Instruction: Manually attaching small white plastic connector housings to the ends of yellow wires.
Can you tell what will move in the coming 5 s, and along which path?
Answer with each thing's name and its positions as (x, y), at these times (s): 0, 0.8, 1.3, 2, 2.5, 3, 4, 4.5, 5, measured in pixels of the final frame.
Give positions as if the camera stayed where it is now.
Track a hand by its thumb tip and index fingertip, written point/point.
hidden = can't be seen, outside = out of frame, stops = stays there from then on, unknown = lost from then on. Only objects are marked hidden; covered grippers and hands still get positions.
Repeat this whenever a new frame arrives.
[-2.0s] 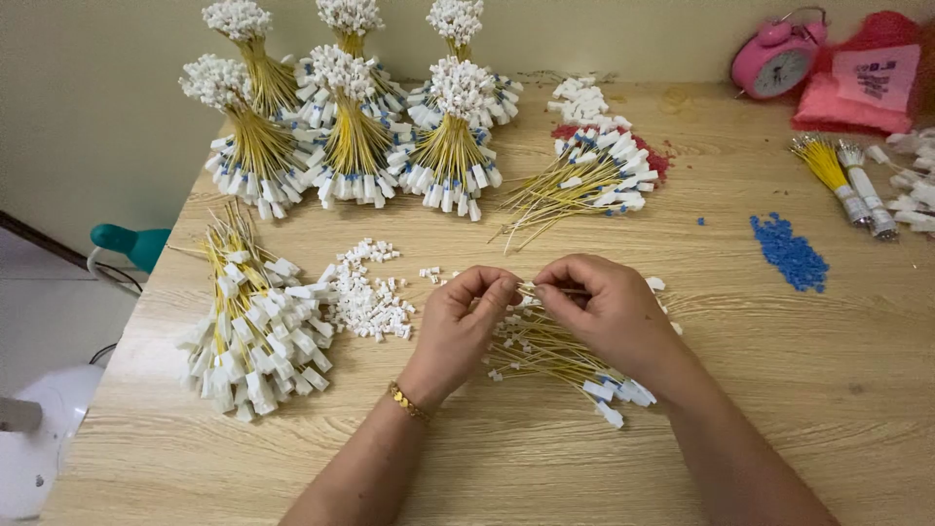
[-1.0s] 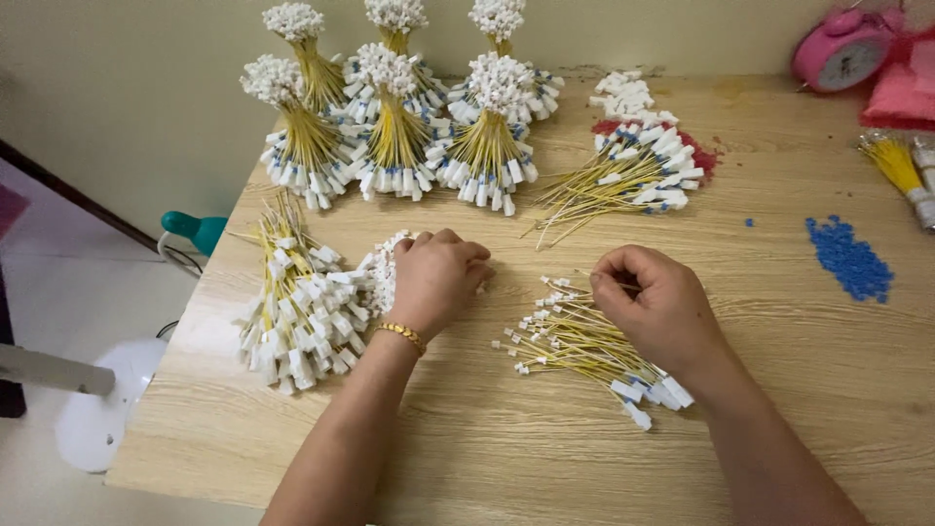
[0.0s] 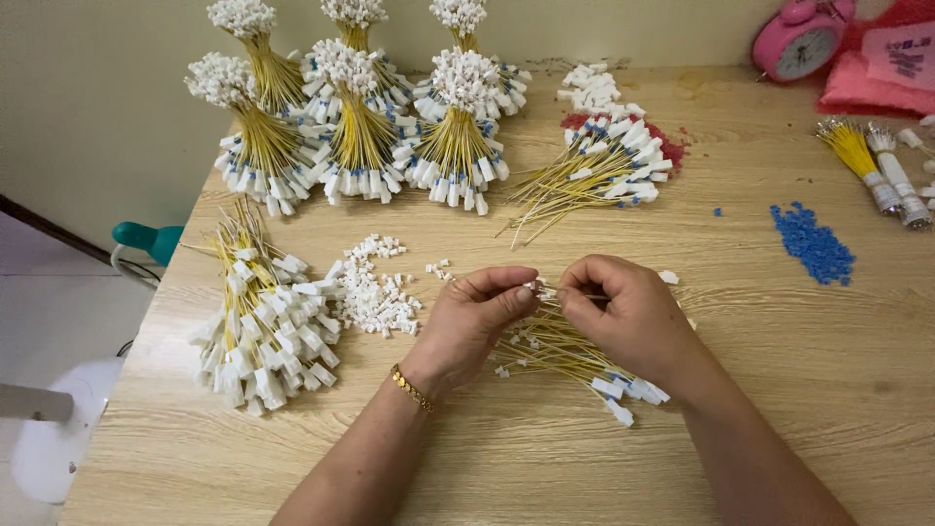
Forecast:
yellow wire with white and blue plug: hidden hidden hidden (609, 204) (628, 232) (634, 235) (606, 300) stops
small white connector housing: (530, 286) (546, 294) (548, 296) (549, 276) hidden hidden hidden hidden hidden
left hand: (522, 293)/(531, 276) (531, 300)/(537, 286) (535, 299)/(541, 289) (539, 289)/(541, 269) (576, 289)/(576, 253) (555, 291)/(546, 245) (540, 303)/(545, 304) (529, 298)/(539, 288) (528, 298)/(537, 293)
right hand: (562, 298)/(566, 300) (558, 301)/(563, 297) (556, 298)/(560, 295) (648, 216)/(652, 203) (684, 228)/(682, 224) (678, 229)/(681, 212) (555, 310)/(557, 296) (564, 296)/(565, 296) (562, 300)/(557, 299)

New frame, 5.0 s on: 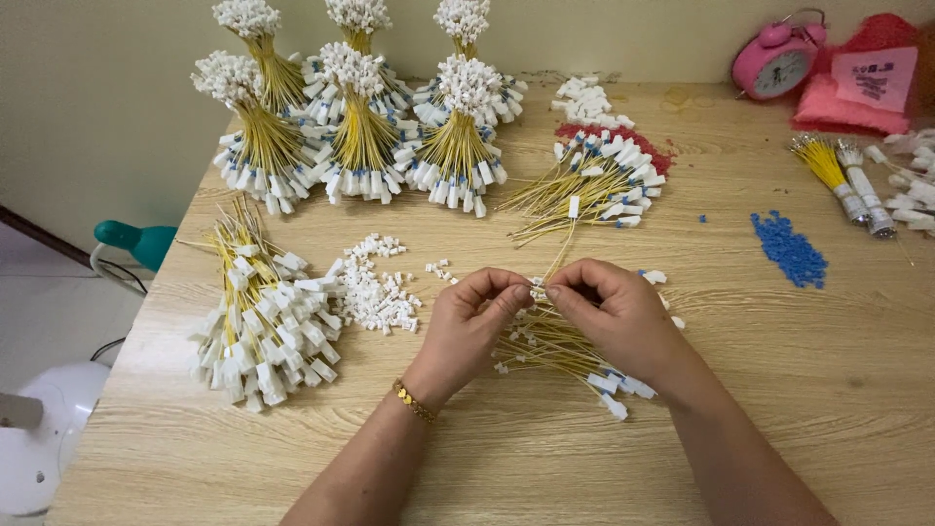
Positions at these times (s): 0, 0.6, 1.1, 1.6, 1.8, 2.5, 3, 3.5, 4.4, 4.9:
yellow wire with white and blue plug: (596, 291) (597, 281) (610, 278) (609, 289) (607, 289) (605, 291) (607, 288) (605, 288) (595, 293) (588, 290)
small white connector housing: hidden hidden hidden (521, 269) (534, 277) (550, 285) (544, 281) (545, 279) (545, 290) hidden
left hand: (521, 293)/(529, 288) (474, 270)/(471, 252) (436, 259)/(428, 263) (517, 278)/(518, 271) (532, 287)/(535, 269) (536, 283)/(546, 289) (529, 282)/(541, 270) (531, 280)/(542, 268) (536, 291)/(543, 283) (529, 298)/(536, 284)
right hand: (554, 294)/(549, 294) (559, 281)/(562, 287) (569, 276)/(571, 282) (570, 286)/(570, 291) (571, 286)/(571, 294) (567, 290)/(570, 290) (570, 285)/(572, 289) (568, 286)/(570, 292) (557, 289)/(560, 292) (559, 217)/(587, 197)

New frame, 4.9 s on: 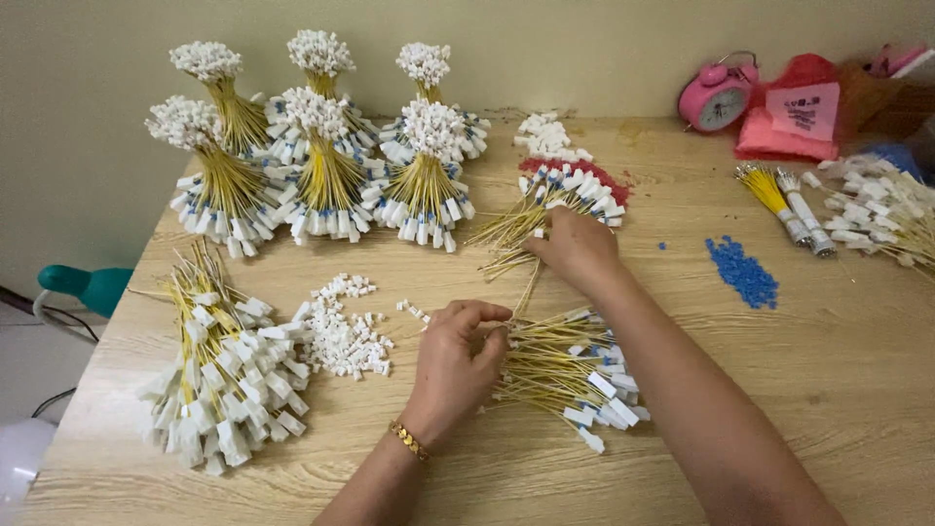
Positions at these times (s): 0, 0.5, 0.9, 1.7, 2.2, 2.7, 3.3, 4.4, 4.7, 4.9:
yellow wire with white and blue plug: (532, 281) (519, 279) (531, 327) (559, 318) (558, 319) (559, 319) (558, 319) (563, 315) (560, 319) (563, 323)
left hand: (498, 332)/(504, 317) (498, 295)/(477, 249) (528, 328)/(533, 326) (486, 316)/(500, 312) (487, 318)/(495, 313) (489, 314)/(494, 316) (487, 318)/(496, 319) (407, 315)/(410, 304) (414, 317)/(411, 312) (454, 313)/(450, 309)
right hand: (525, 247)/(550, 226) (565, 270)/(564, 252) (585, 329)/(578, 306) (518, 321)/(520, 315) (521, 319)/(521, 317) (520, 317)/(520, 318) (519, 318)/(522, 324) (524, 313)/(524, 316) (522, 319)/(526, 325) (525, 323)/(528, 327)

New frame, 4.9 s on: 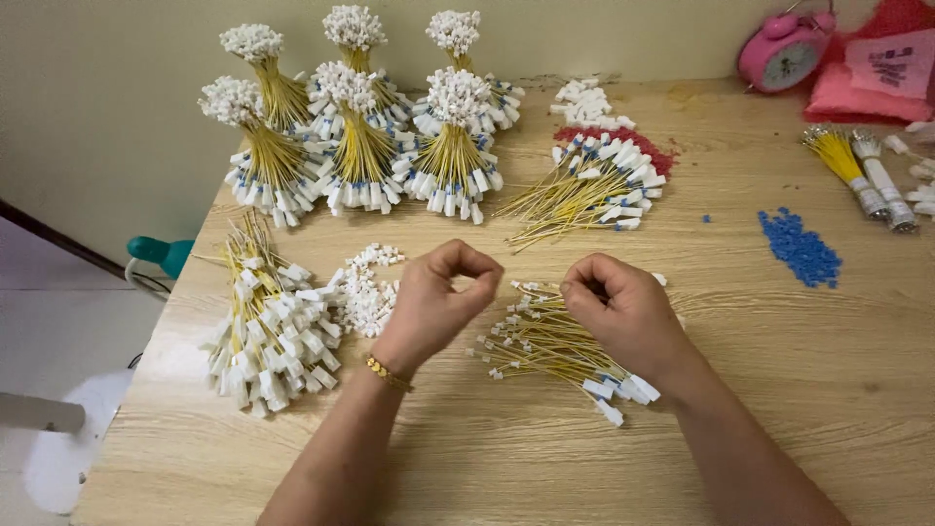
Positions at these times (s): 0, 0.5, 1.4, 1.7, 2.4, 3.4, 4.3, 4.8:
yellow wire with white and blue plug: hidden hidden hidden hidden hidden hidden (600, 231) (567, 276)
small white connector housing: (501, 270) (544, 285) (547, 287) (543, 287) (546, 290) (551, 289) hidden hidden
left hand: (495, 281)/(492, 278) (532, 284)/(546, 278) (534, 286)/(548, 281) (530, 284)/(544, 277) (532, 287)/(544, 283) (538, 290)/(547, 284) (544, 282)/(532, 245) (561, 286)/(567, 286)
right hand: (566, 293)/(569, 298) (571, 291)/(571, 296) (570, 293)/(572, 296) (571, 295)/(573, 298) (568, 297)/(572, 304) (562, 292)/(566, 297) (644, 239)/(655, 231) (621, 277)/(615, 260)

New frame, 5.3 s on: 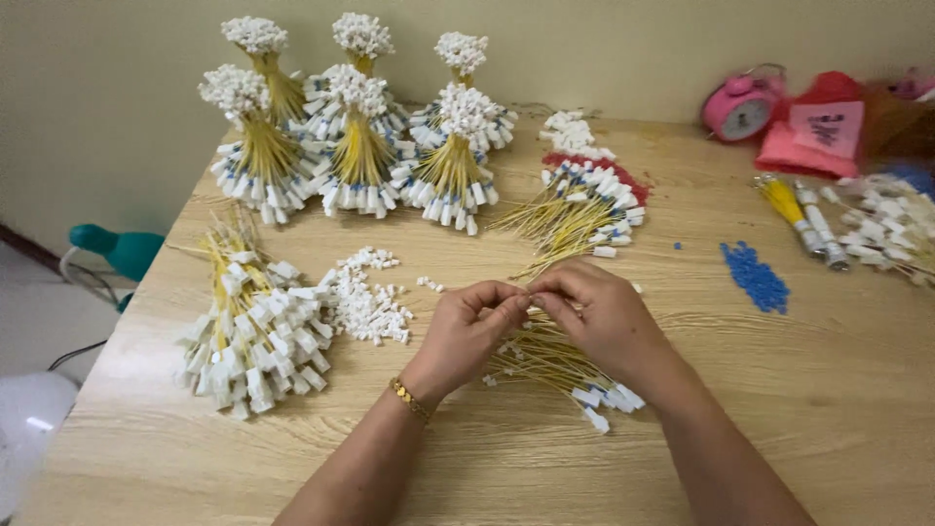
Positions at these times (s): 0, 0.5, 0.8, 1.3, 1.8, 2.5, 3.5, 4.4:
left hand: (521, 303)/(529, 303) (510, 299)/(518, 292) (509, 297)/(516, 296) (419, 267)/(416, 256) (452, 302)/(446, 299) (508, 304)/(515, 291) (514, 312)/(521, 302) (521, 324)/(527, 313)
right hand: (539, 301)/(535, 290) (544, 300)/(544, 300) (539, 304)/(536, 302) (550, 297)/(550, 297) (548, 304)/(550, 305) (545, 306)/(544, 310) (542, 317)/(547, 317) (621, 252)/(625, 245)

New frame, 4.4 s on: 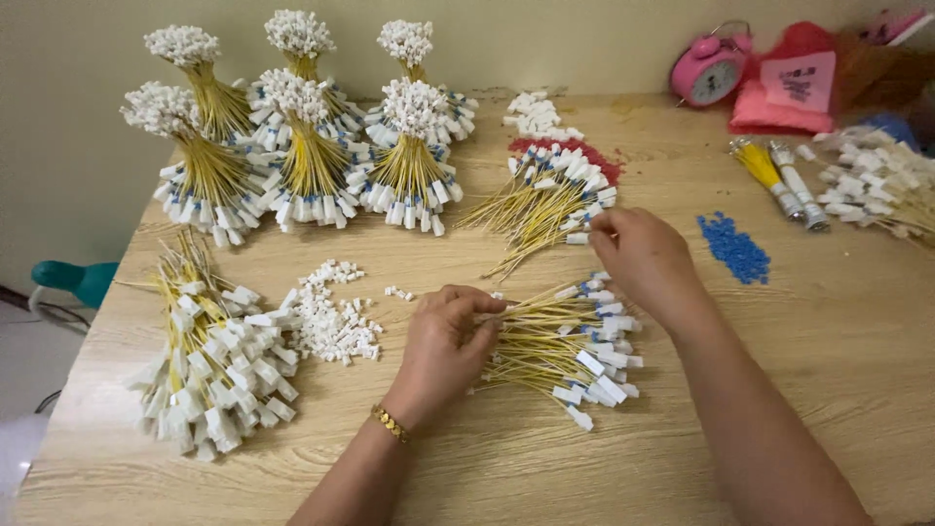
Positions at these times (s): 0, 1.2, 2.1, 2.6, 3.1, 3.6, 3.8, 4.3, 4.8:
yellow wire with white and blue plug: (535, 245) (529, 302) (547, 299) (545, 302) (547, 308) (553, 300) stops
left hand: (494, 324)/(500, 312) (497, 309)/(503, 308) (477, 306)/(492, 299) (476, 305)/(483, 304) (481, 312)/(485, 304) (384, 293)/(391, 284) (391, 293)/(393, 292) (491, 302)/(497, 291) (494, 310)/(501, 295)
right hand: (591, 237)/(595, 229) (594, 302)/(586, 291) (508, 302)/(510, 305) (503, 313)/(505, 308) (508, 315)/(509, 311) (517, 301)/(522, 304) stops

